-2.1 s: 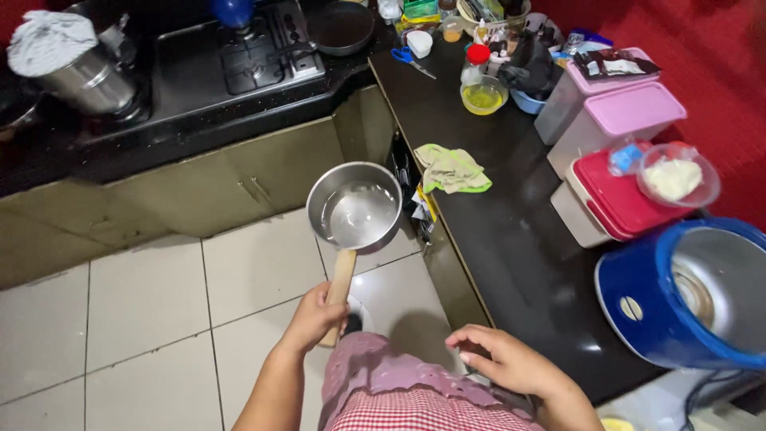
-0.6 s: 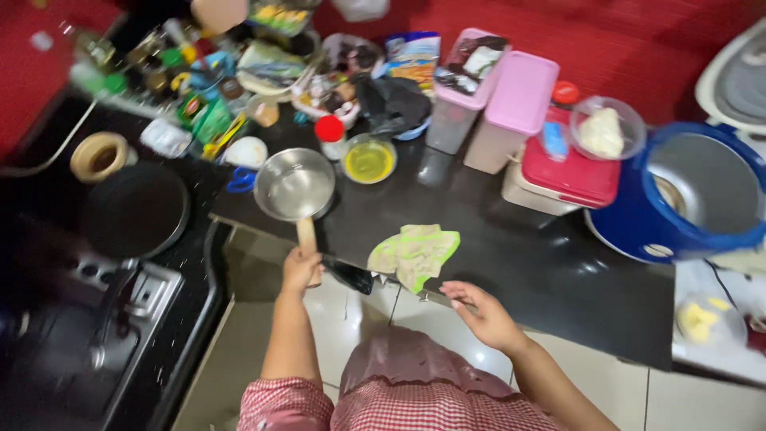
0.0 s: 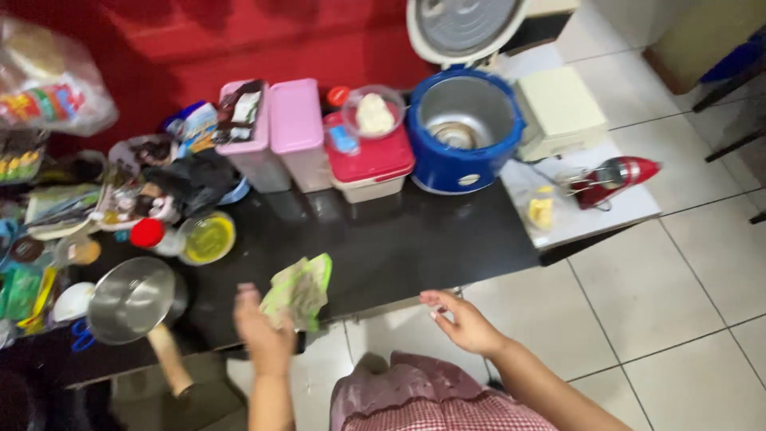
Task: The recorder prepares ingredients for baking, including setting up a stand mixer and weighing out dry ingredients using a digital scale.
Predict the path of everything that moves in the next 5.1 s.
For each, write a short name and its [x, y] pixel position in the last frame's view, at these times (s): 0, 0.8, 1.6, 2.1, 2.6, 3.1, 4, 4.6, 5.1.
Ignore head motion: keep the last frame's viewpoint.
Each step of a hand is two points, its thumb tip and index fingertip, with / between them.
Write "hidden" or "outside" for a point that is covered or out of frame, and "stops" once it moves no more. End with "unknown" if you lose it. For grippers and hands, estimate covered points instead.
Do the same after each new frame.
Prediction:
left hand: [284, 311]/[248, 293] [665, 300]/[688, 269] [758, 196]/outside [655, 154]/[642, 146] [630, 139]/[600, 127] [686, 134]/[668, 138] outside outside outside
right hand: [435, 316]/[424, 295] [699, 332]/[699, 297] outside outside outside outside outside outside outside

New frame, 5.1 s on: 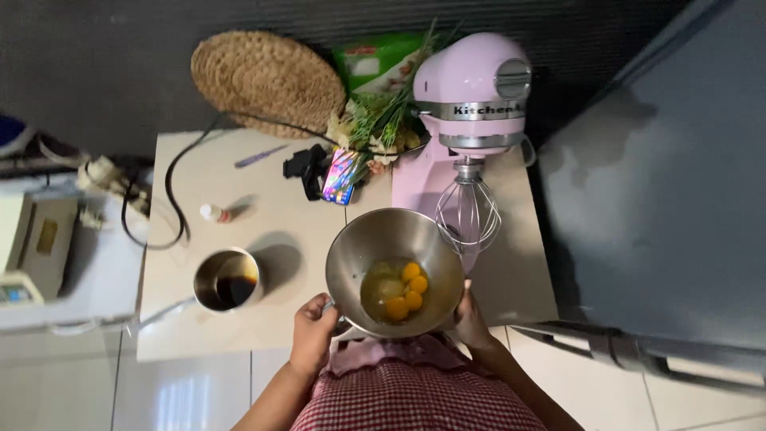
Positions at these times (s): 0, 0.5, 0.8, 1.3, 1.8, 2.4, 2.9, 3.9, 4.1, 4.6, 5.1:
steel mixing bowl with eggs: [395, 273] [387, 261] [407, 250] [505, 148] [531, 118] [517, 129] [503, 119] [458, 138] stops
pink stand mixer: [467, 120] [467, 120] [467, 120] [467, 120] [467, 120] [467, 120] [467, 120] [467, 120] [467, 120] [502, 68] [488, 100]
left hand: [338, 306]/[345, 302] [337, 297]/[343, 296] [360, 286]/[362, 295] [421, 224]/[420, 231] [443, 201]/[442, 202] [449, 220]/[452, 215] [436, 219]/[439, 211] [436, 135]/[431, 133] [481, 85]/[470, 51] [542, 80]/[547, 29] [508, 206]/[507, 200]
right hand: [451, 293]/[447, 266] [454, 290]/[443, 275] [490, 273]/[458, 270] [539, 212]/[511, 201] [551, 184]/[528, 174] [548, 173]/[532, 172] [537, 173]/[527, 162] [580, 228]/[575, 217] [559, 135]/[556, 120] [544, 91]/[535, 81] [524, 124]/[513, 117]

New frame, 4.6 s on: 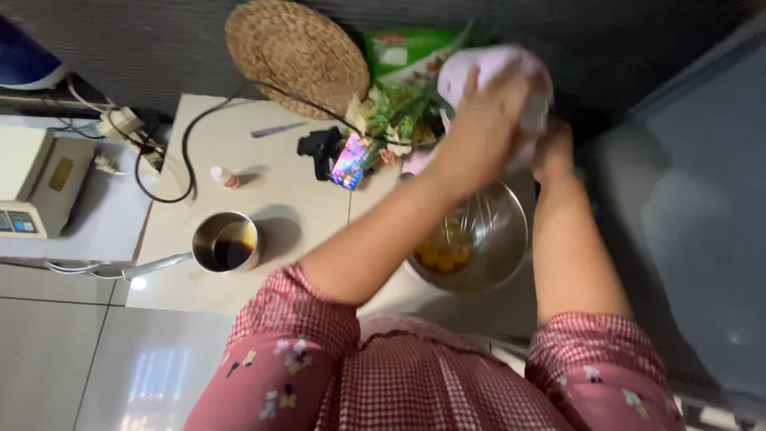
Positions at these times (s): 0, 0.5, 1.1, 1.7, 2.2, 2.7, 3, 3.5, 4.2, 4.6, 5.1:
pink stand mixer: [493, 108] [470, 154] [391, 100] stops
left hand: [529, 134]/[536, 84] [486, 264]/[486, 258] [423, 119]/[424, 137] [445, 113]/[451, 126] [512, 98]/[511, 104] [530, 114]/[548, 93] [438, 97]/[442, 122] [382, 98]/[391, 109] [391, 104]/[402, 119] stops
right hand: [540, 126]/[531, 116] [515, 164]/[504, 156] [520, 160]/[522, 125] [530, 149]/[531, 113] [634, 114]/[619, 95] [631, 92]/[645, 54] [474, 131]/[525, 78] [406, 128]/[453, 76] [420, 132]/[465, 93] [420, 132]/[466, 90] [414, 129]/[461, 86]

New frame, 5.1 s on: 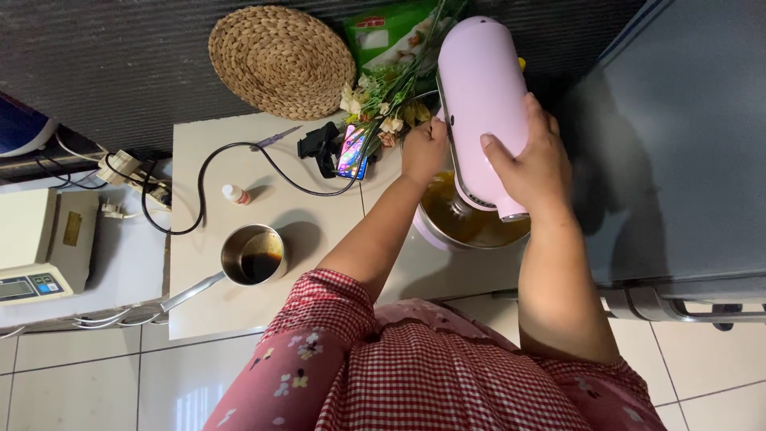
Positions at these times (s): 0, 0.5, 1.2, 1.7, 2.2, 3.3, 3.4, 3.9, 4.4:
left hand: [439, 118]/[446, 135] [440, 118]/[446, 136] [431, 119]/[439, 132] [425, 116]/[434, 131] [426, 121]/[433, 135] [281, 335]/[273, 302] [256, 350]/[234, 318] [106, 358]/[75, 330] outside
right hand: [486, 142]/[532, 94] [490, 141]/[535, 98] [492, 131]/[521, 94] [488, 128]/[519, 89] [487, 126]/[518, 88] [323, 322]/[304, 310] [310, 324]/[298, 313] [158, 310]/[161, 302] [151, 242]/[151, 214]

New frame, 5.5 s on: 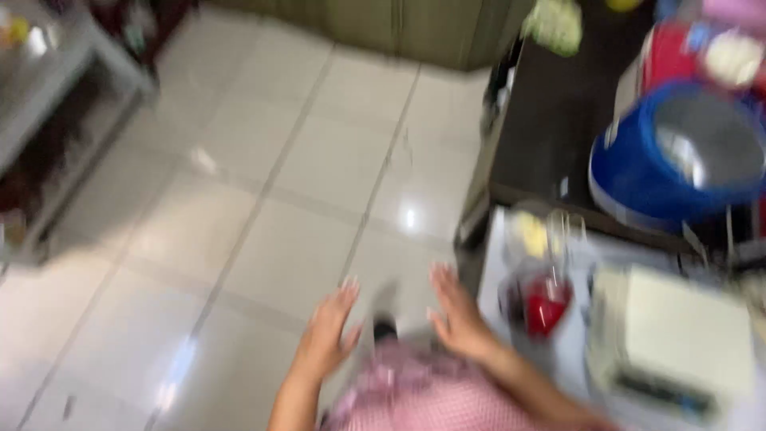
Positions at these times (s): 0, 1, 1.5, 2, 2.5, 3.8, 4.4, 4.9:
left hand: [359, 326]/[354, 289] [344, 29]/[356, 9] outside outside outside outside outside outside
right hand: [432, 313]/[434, 275] [391, 63]/[399, 43] outside outside outside outside outside outside

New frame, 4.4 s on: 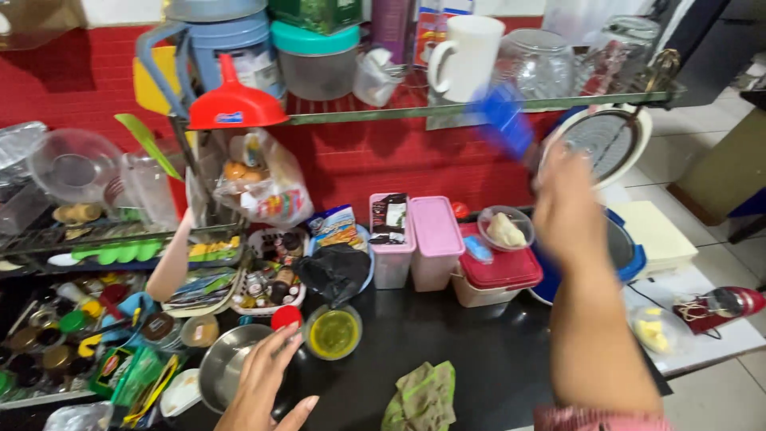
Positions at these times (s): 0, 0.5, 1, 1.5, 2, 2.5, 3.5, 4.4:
steel saucepan with wooden handle: [233, 363] [233, 363] [233, 363] [263, 369] [232, 354] stops
blue-handled scissors: [509, 126] [527, 29] hidden hidden hidden hidden hidden hidden
small white bowl: [182, 391] [182, 391] [182, 391] [182, 391] [233, 370] [235, 384] [247, 315] [142, 310]
left hand: [312, 396]/[293, 336] [340, 414]/[328, 367] outside outside [240, 374]/[239, 379] [235, 377]/[243, 368] [255, 323]/[246, 325] [86, 247]/[81, 239]
right hand: [538, 180]/[534, 152] [564, 52]/[551, 41] [467, 231]/[468, 228] [366, 418]/[355, 415] [267, 420]/[259, 415] [266, 413]/[260, 407] [270, 401]/[269, 394] [293, 353]/[289, 336]

